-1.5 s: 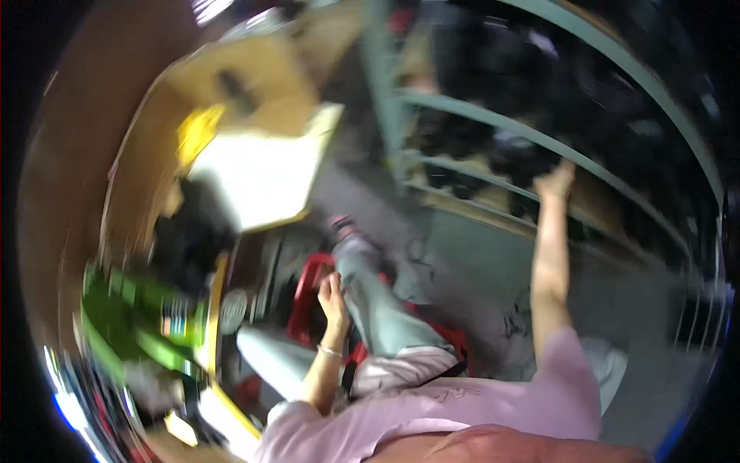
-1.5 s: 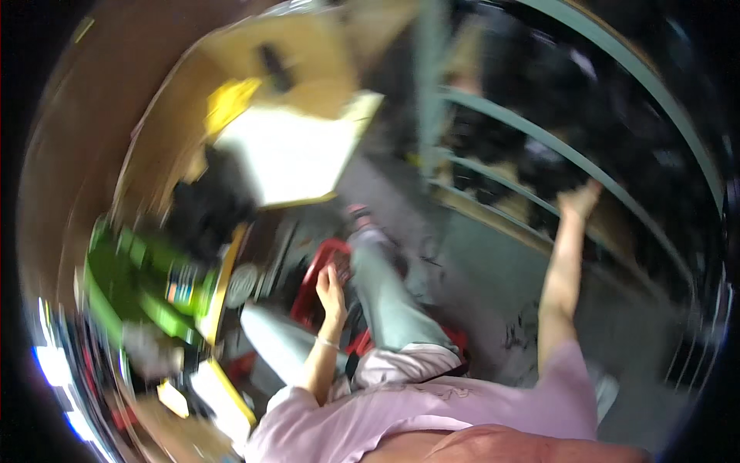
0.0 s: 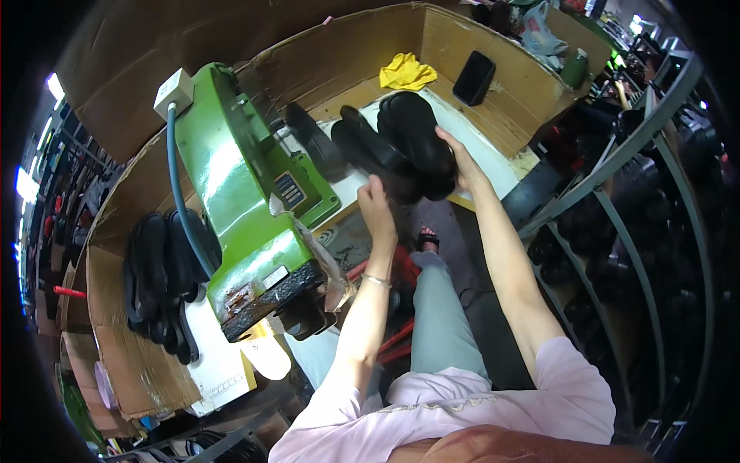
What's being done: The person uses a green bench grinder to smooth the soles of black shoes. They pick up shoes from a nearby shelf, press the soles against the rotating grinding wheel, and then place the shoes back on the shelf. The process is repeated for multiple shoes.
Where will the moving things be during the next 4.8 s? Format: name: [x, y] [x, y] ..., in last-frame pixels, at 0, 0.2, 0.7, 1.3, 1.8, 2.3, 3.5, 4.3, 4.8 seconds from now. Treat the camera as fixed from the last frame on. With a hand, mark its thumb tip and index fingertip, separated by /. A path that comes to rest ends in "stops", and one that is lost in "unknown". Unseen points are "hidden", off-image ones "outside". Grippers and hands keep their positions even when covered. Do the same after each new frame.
stack of black shoe soles: [399, 146] [416, 160] [497, 269] [607, 342] [607, 315] [600, 302] hidden hidden hidden
black shoe sole: hidden hidden hidden hidden hidden hidden hidden [226, 205] [250, 372]
left hand: [367, 177]/[379, 184] [395, 153]/[363, 165] [489, 306]/[471, 252] [617, 348]/[616, 318] [632, 308]/[626, 299] [474, 326]/[472, 320] [384, 337]/[378, 331] [257, 233]/[247, 214] [261, 392]/[232, 384]
right hand: [439, 129]/[428, 140] [455, 161]/[460, 161] [516, 326]/[527, 296] [618, 370]/[614, 368] [633, 319]/[629, 317] [622, 367]/[623, 364] [633, 368]/[637, 371] [485, 297]/[492, 282] [372, 350]/[369, 299]

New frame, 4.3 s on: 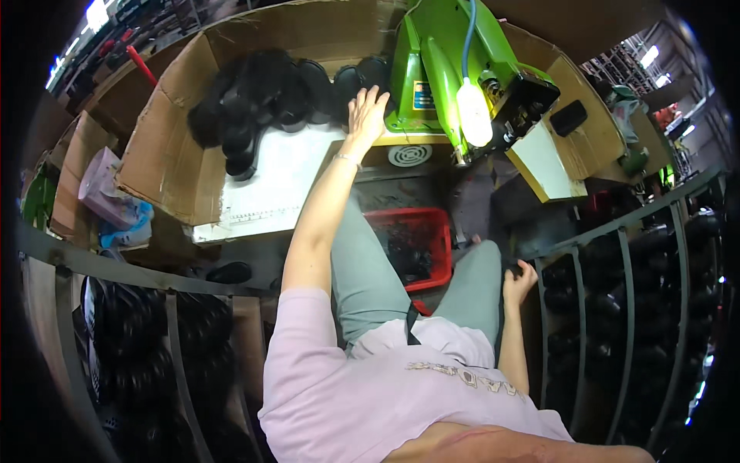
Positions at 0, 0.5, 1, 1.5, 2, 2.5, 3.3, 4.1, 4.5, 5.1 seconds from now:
black shoe sole: [372, 79] [353, 183] [435, 210] [404, 222] [417, 213] [458, 228] [481, 200] [456, 191] [461, 188] [430, 207]
left hand: [379, 114]/[384, 95] [349, 208]/[330, 181] [437, 229]/[429, 206] [410, 238]/[400, 223] [424, 234]/[411, 213] [467, 208]/[461, 197] [446, 220]/[428, 195] [404, 203]/[388, 183] [419, 197]/[399, 176] [359, 223]/[348, 203]
right hand: [509, 272]/[520, 262] [425, 252]/[441, 211] [466, 195]/[468, 187] [460, 107]/[470, 101] [460, 180]/[465, 167] [445, 283]/[437, 263] [526, 192]/[526, 186] [505, 184]/[506, 178] [510, 182]/[511, 176] [464, 194]/[473, 186]

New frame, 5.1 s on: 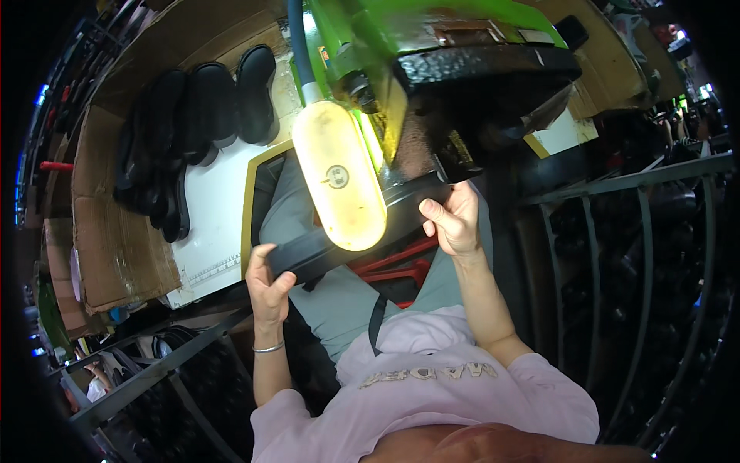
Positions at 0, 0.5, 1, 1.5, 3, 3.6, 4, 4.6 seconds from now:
black shoe sole: [376, 229] [421, 198] [386, 208] [401, 200] [385, 222] [384, 226] [394, 212] [409, 210]
left hand: [296, 273]/[280, 245] [380, 228]/[353, 209] [325, 244]/[303, 224] [395, 208]/[372, 195] [394, 206]/[377, 204] [376, 211]/[359, 203] [378, 226]/[370, 207] [408, 199]/[396, 204]
right hand: [421, 201]/[434, 182] [500, 163]/[502, 153] [443, 183]/[453, 164] [455, 177]/[461, 165] [440, 192]/[449, 179] [435, 190]/[441, 177] [410, 206]/[416, 185] [427, 199]/[431, 188]

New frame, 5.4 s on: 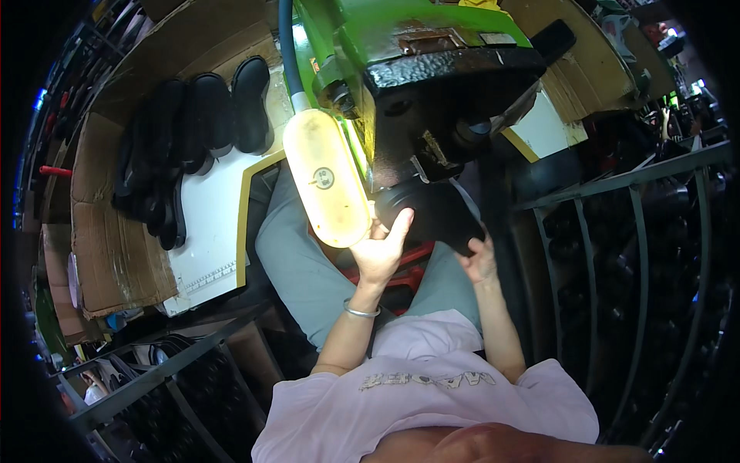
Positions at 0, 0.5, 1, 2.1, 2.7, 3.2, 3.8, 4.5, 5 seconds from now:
black shoe sole: [434, 212] [435, 197] [398, 208] [377, 218] [387, 212] [398, 203] [360, 236] [375, 240] [378, 248]
left hand: [408, 212]/[393, 196] [384, 220]/[368, 208] [339, 246]/[325, 237] [336, 240]/[316, 232] [346, 212]/[345, 211] [398, 220]/[365, 190] [342, 243]/[329, 230] [337, 217]/[346, 219] [319, 220]/[329, 223]
right hand: [467, 244]/[468, 220] [500, 188]/[511, 151] [451, 204]/[475, 144] [417, 219]/[437, 174] [428, 221]/[448, 174] [451, 206]/[466, 167] [391, 234]/[407, 192] [394, 256]/[405, 214] [403, 261]/[415, 219]

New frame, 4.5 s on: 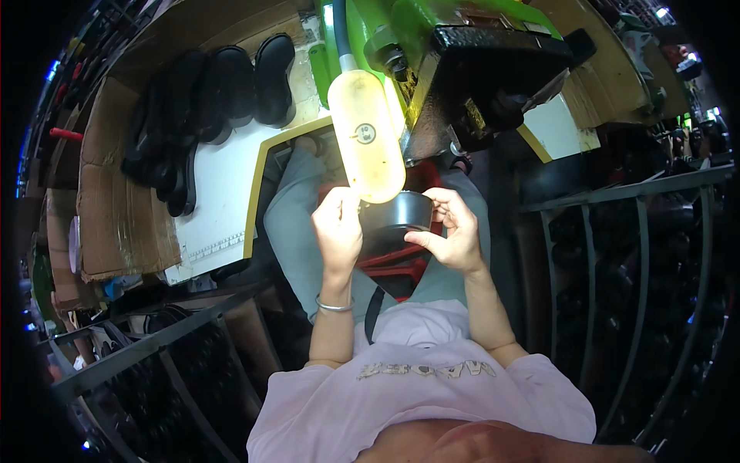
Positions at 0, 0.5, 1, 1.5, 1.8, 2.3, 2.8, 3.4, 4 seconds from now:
black shoe sole: [388, 220] [391, 228] [405, 208] [400, 192] [399, 190] [394, 202] [407, 207] [403, 209] [410, 207]
left hand: [352, 194]/[361, 197] [334, 194]/[345, 199] [382, 239]/[364, 205] [383, 202]/[359, 181] [368, 208]/[347, 185] [380, 207]/[376, 188] [396, 201]/[397, 193] [385, 201]/[386, 196] [406, 208]/[406, 190]
right hand: [406, 237]/[421, 196] [415, 243]/[430, 202] [455, 222]/[466, 179] [451, 199]/[460, 164] [435, 204]/[450, 167] [430, 219]/[448, 179] stops

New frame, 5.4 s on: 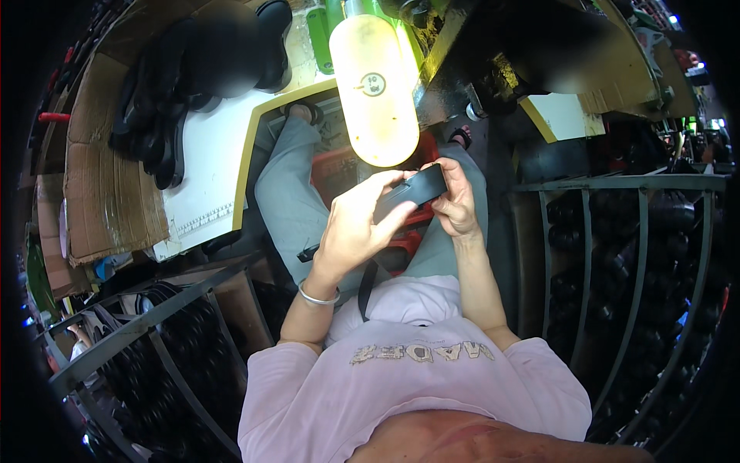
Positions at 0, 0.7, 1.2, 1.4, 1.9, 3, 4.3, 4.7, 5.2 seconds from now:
black shoe sole: [399, 200] [403, 201] [393, 206] [377, 210] [343, 201] [407, 201] stops
left hand: [410, 205]/[404, 177] [393, 194]/[400, 191] [383, 199]/[386, 196] [365, 200]/[369, 197] [326, 207]/[326, 204] [400, 210]/[397, 198] [396, 198]/[397, 196] [396, 197]/[392, 194] [391, 192]/[391, 190]
right hand: [431, 205]/[433, 163] [430, 206]/[433, 165] [421, 204]/[420, 165] [405, 202]/[400, 165] [363, 201]/[357, 166] [430, 209]/[434, 167] [433, 213]/[435, 170] [434, 210]/[440, 168] [436, 208]/[440, 165]

